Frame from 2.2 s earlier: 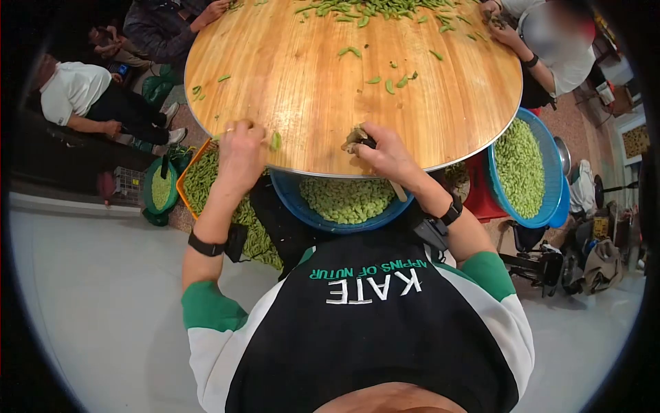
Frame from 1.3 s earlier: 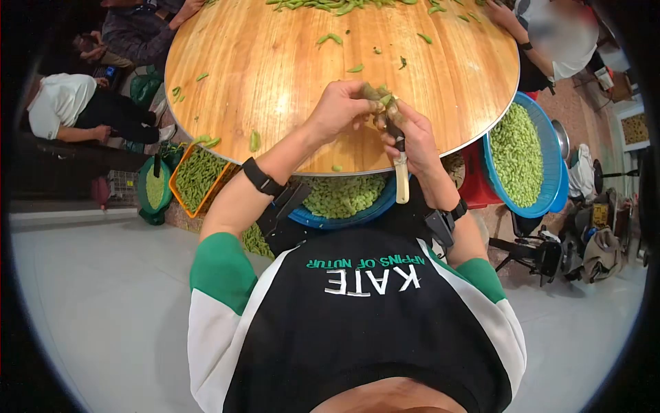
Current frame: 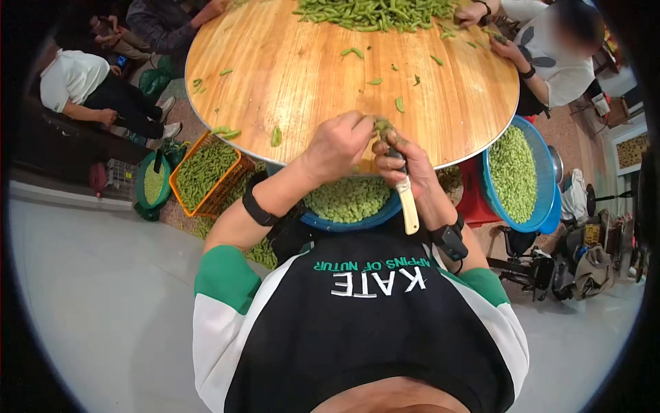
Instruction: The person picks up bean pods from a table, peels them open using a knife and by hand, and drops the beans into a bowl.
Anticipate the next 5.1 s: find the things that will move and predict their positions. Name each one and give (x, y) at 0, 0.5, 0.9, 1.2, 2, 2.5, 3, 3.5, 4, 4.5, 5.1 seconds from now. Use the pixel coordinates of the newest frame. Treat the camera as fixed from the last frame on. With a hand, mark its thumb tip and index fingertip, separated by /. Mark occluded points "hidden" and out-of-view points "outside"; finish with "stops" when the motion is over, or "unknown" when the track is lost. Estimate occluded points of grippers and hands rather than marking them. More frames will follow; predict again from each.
small knife with cream handle: (404, 190) (393, 182) (394, 178) (385, 173) (399, 169) (391, 178) (396, 178) (396, 176) (398, 170) (391, 177) (383, 175)
green bean pod: (378, 126) (374, 116) (374, 112) (364, 104) (378, 129) (375, 137) (375, 137) (374, 139) (376, 137) (369, 139) (361, 129)
left hand: (371, 132)/(367, 131) (371, 122)/(369, 119) (366, 116)/(359, 120) (357, 100)/(357, 109) (367, 130)/(367, 128) (364, 136)/(364, 137) (363, 136)/(367, 149) (363, 136)/(364, 154) (366, 143)/(366, 152) (358, 149)/(352, 148) (353, 142)/(346, 144)
right hand: (394, 136)/(383, 126) (389, 127)/(378, 120) (390, 123)/(373, 109) (382, 113)/(368, 106) (384, 135)/(384, 135) (377, 139)/(372, 144) (383, 140)/(380, 146) (384, 144)/(382, 148) (382, 138)/(379, 143) (375, 137)/(371, 142) (368, 133)/(363, 133)

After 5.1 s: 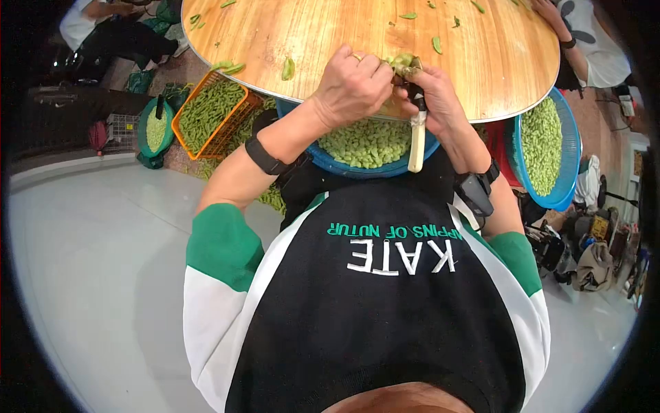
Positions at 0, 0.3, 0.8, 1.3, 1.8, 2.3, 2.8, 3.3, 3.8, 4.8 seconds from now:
small knife with cream handle: (419, 122) (419, 123) (423, 112) (415, 114) (422, 115) (401, 46) (437, 81) (471, 122) (468, 119) (468, 125)
left hand: (385, 79)/(377, 80) (383, 88)/(376, 88) (385, 88)/(379, 89) (379, 83)/(376, 73) (369, 61)/(371, 52) (256, 60)/(248, 53) (377, 133)/(376, 123) outside outside outside
right hand: (405, 70)/(397, 70) (403, 75)/(397, 74) (398, 73)/(393, 71) (393, 68)/(387, 66) (397, 69)/(391, 65) (395, 52)/(399, 48) (399, 127)/(397, 115) (469, 82)/(464, 83) (462, 83)/(460, 82) (466, 83)/(459, 68)

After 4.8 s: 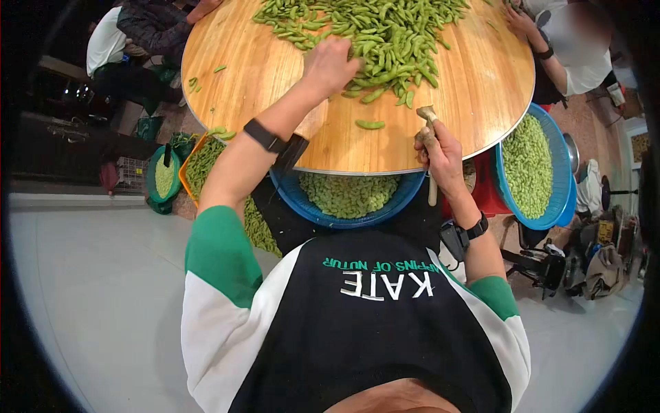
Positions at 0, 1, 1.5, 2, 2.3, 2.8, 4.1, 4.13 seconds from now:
small knife with cream handle: (432, 170) (391, 195) (391, 199) (387, 205) (390, 206) (380, 161) (357, 203) (361, 203)
green bean pod: hidden (369, 126) (364, 131) (361, 133) (361, 139) (362, 150) (351, 189) (353, 191)
left hand: (357, 59)/(346, 52) (352, 133)/(351, 142) (340, 131)/(348, 138) (345, 154)/(333, 152) (341, 143)/(349, 156) (348, 167)/(344, 164) (352, 197)/(355, 194) (349, 199)/(354, 192)
right hand: (425, 131)/(419, 116) (380, 143)/(363, 137) (376, 138)/(361, 137) (369, 144)/(353, 142) (373, 148)/(362, 152) (364, 157)/(363, 128) (358, 200)/(349, 192) (360, 199)/(351, 191)

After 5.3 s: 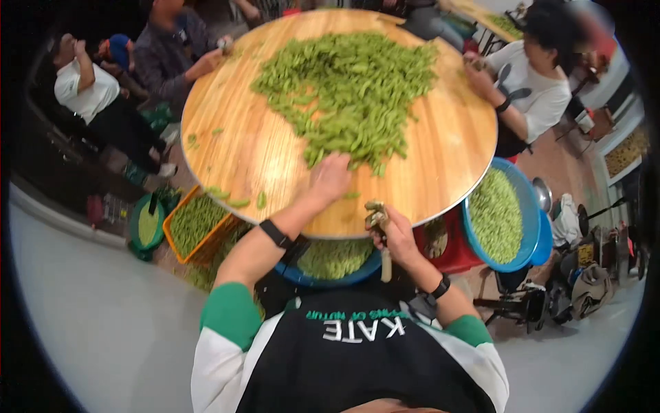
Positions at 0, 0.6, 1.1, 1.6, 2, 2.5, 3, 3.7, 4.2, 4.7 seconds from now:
small knife with cream handle: (385, 251) (380, 241) (367, 246) (368, 256) (365, 260) (363, 262) (364, 265) (356, 274) (346, 251) (350, 253)
green bean pod: hidden hidden (352, 192) (345, 205) (341, 207) (339, 212) (335, 213) (330, 227) (327, 243) hidden
left hand: (346, 171)/(344, 165) (350, 174)/(346, 162) (352, 190)/(354, 185) (339, 210)/(340, 212) (340, 213)/(339, 216) (330, 219)/(335, 213) (327, 225)/(323, 219) (319, 236)/(317, 238) (315, 256)/(312, 255) (306, 201)/(310, 192)
right hand: (380, 215)/(368, 211) (376, 200)/(362, 196) (361, 202)/(350, 202) (359, 211)/(343, 201) (354, 216)/(338, 211) (350, 219)/(335, 217) (348, 214)/(329, 208) (334, 240)/(327, 235) (333, 246)/(335, 235) (342, 254)/(332, 241)

